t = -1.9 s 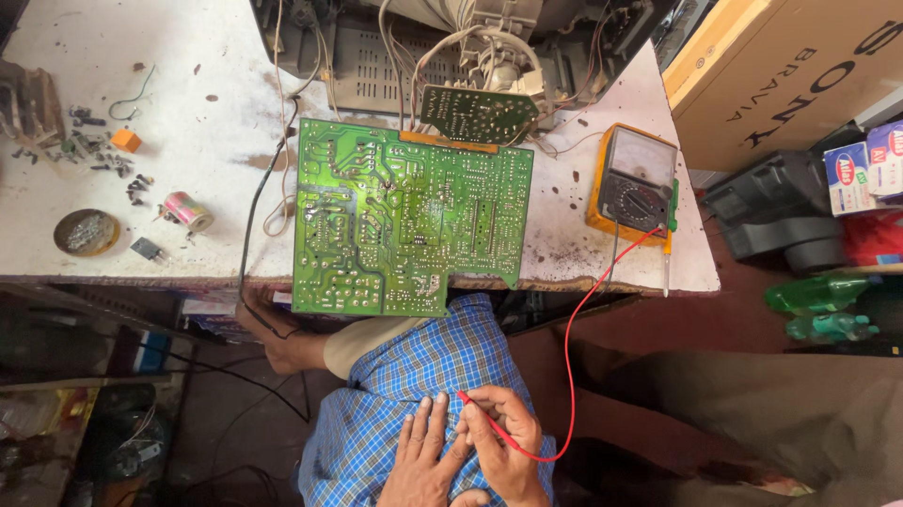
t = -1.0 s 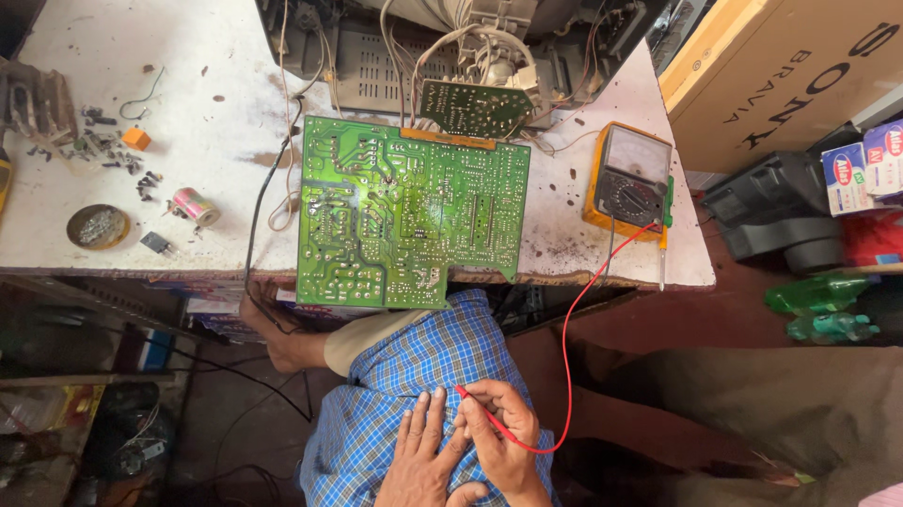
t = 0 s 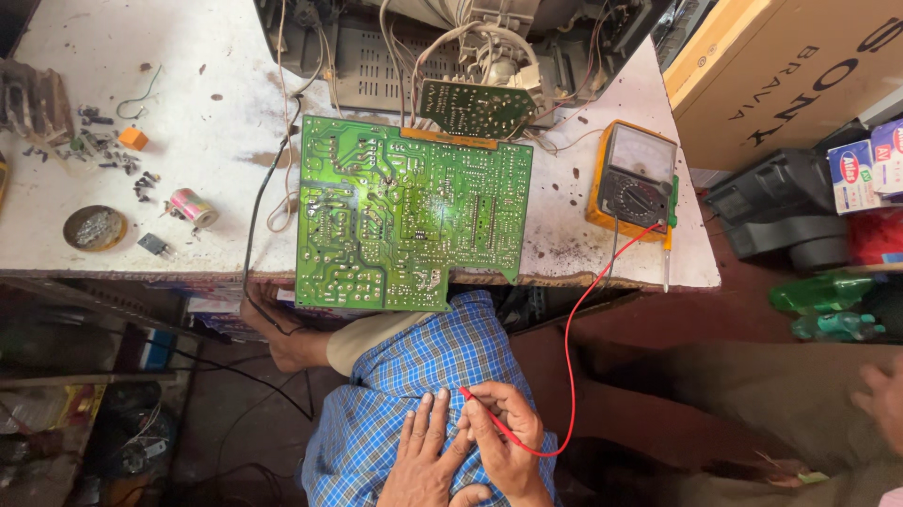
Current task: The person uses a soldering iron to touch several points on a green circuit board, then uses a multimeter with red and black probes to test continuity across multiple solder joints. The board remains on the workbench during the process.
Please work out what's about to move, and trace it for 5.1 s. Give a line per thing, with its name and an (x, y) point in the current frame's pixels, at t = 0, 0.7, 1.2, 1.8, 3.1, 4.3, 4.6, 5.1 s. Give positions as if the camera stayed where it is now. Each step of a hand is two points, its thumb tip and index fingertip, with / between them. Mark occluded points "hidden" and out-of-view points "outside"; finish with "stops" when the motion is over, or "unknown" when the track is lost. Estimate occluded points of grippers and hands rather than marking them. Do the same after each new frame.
red multimeter probe: (484, 410) (487, 397) (466, 397) (407, 413) (427, 451) (433, 471) (428, 477) (429, 481)
large green circuit board: (411, 214) (411, 214) (411, 214) (411, 214) (411, 214) (411, 214) (411, 214) (425, 229)
left hand: (486, 489)/(469, 414) outside/(476, 496) outside/(401, 432) (366, 442)/(353, 394) (360, 374)/(346, 352) outside (240, 349)/(223, 323) (302, 279)/(307, 271)
right hand: (472, 406)/(472, 390) (470, 395)/(466, 380) (455, 387)/(449, 374) (396, 415)/(396, 399) (452, 456)/(425, 442) (500, 463)/(505, 451) (488, 456)/(491, 438) (493, 456)/(498, 452)

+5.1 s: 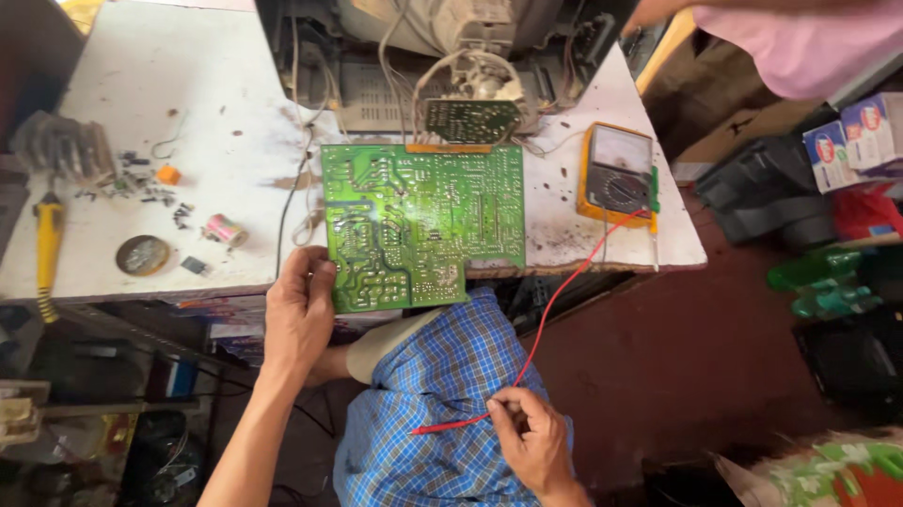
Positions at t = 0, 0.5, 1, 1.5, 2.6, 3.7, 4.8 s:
red multimeter probe: (442, 427) (444, 411) (443, 401) (443, 401) (443, 401) (443, 401) (433, 418)
wooden drawer: hidden hidden hidden hidden (359, 283) (357, 304) (337, 318)
left hand: (329, 266)/(331, 260) (295, 205)/(294, 200) (300, 189)/(302, 167) (328, 295)/(317, 278) (378, 285)/(357, 263) (355, 333)/(339, 299) (366, 364)/(365, 358)
right hand: (492, 403)/(496, 400) (494, 392)/(497, 391) (658, 218)/(667, 213) (505, 368)/(510, 357) (502, 384)/(510, 375) (505, 383)/(512, 374) (485, 397)/(492, 386)

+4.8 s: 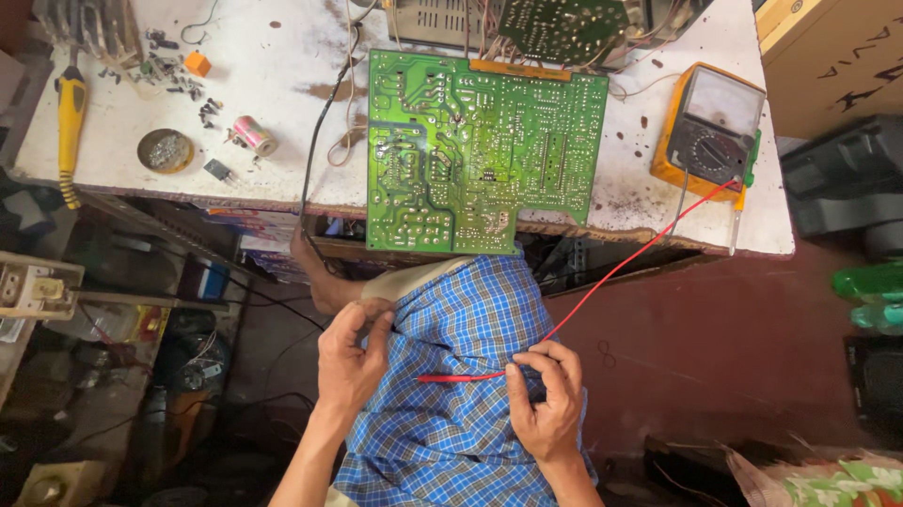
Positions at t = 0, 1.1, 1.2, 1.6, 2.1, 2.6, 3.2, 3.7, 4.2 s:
red multimeter probe: (451, 379) (696, 317) hidden hidden hidden hidden hidden hidden hidden
yellow soldering iron: (71, 101) (71, 101) (71, 101) (50, 112) (167, 350) (612, 383) (652, 313) (676, 364) (638, 275)
left hand: (388, 313)/(388, 307) (122, 256)/(80, 238) (77, 226)/(12, 199) (46, 206)/(37, 194) (202, 471)/(212, 467) outside/(520, 487) (480, 481)/(467, 440) (438, 489)/(427, 479) outside
right hand: (511, 367)/(520, 357) (693, 351)/(700, 349) (663, 351)/(671, 348) (622, 372)/(627, 365) (336, 446)/(337, 410) (628, 420)/(632, 398) (676, 321)/(653, 323) (691, 363)/(680, 377) (653, 254)/(644, 264)

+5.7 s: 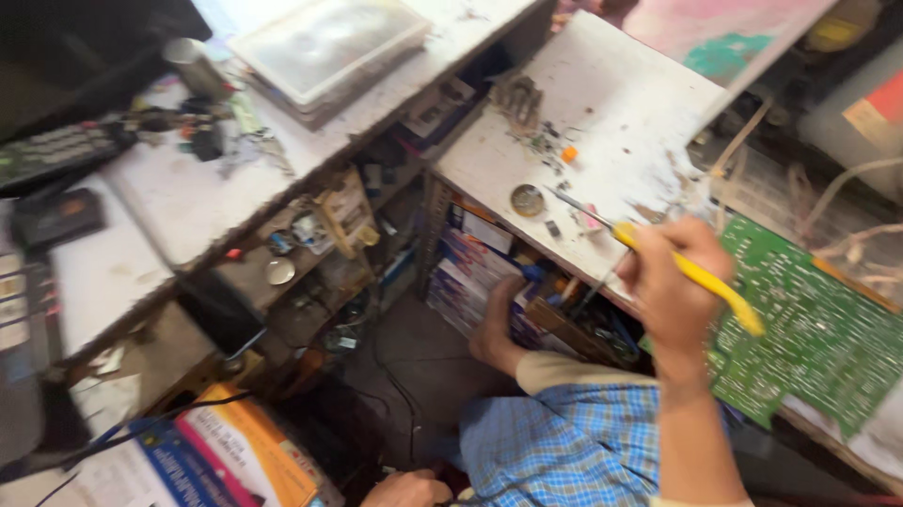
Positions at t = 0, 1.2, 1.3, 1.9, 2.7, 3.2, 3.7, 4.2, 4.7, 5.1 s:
yellow soldering iron: (646, 245) outside outside outside outside outside outside outside outside outside
left hand: (442, 503)/(442, 500) outside outside (743, 426)/(746, 411) (748, 427)/(750, 407) (746, 425)/(750, 411) (745, 424)/(748, 408) (744, 425)/(749, 411) (737, 426)/(744, 412) (737, 426)/(741, 411)
right hand: (647, 229)/(641, 243) outside outside outside outside outside outside outside outside outside

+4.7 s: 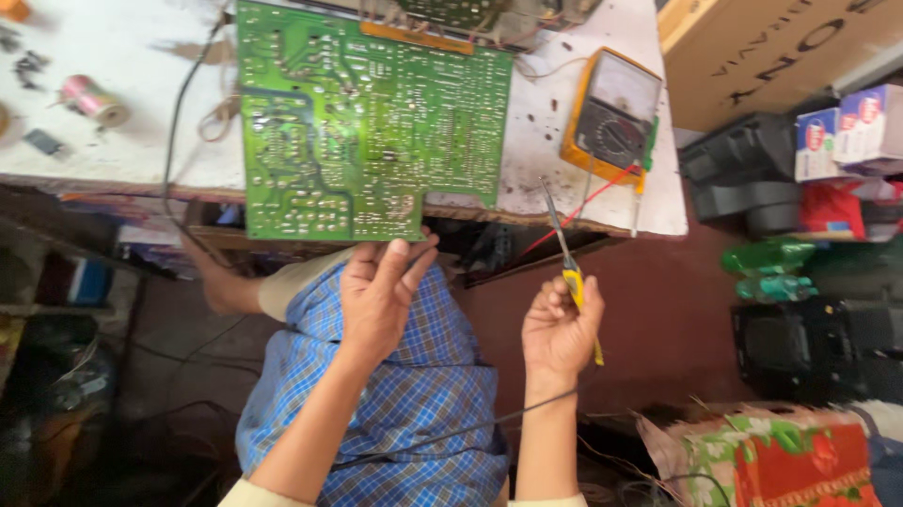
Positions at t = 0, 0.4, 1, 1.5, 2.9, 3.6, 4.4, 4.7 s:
yellow soldering iron: (573, 284) (581, 288) (547, 300) (535, 292) (541, 143) (531, 222) (435, 172) (428, 168)
large green circuit board: (371, 127) (370, 127) (379, 133) (381, 135) (383, 138) (400, 130) stops
left hand: (398, 246)/(405, 227) (397, 246)/(403, 228) (397, 246)/(402, 227) (397, 244)/(405, 227) (405, 242)/(412, 225) (412, 238)/(420, 227) stops
right hand: (595, 279)/(574, 281) (604, 285)/(583, 285) (571, 298)/(555, 298) (558, 288)/(544, 292) (555, 146)/(546, 159) (558, 208)/(543, 225) (455, 167)/(451, 174) (450, 164)/(446, 174)

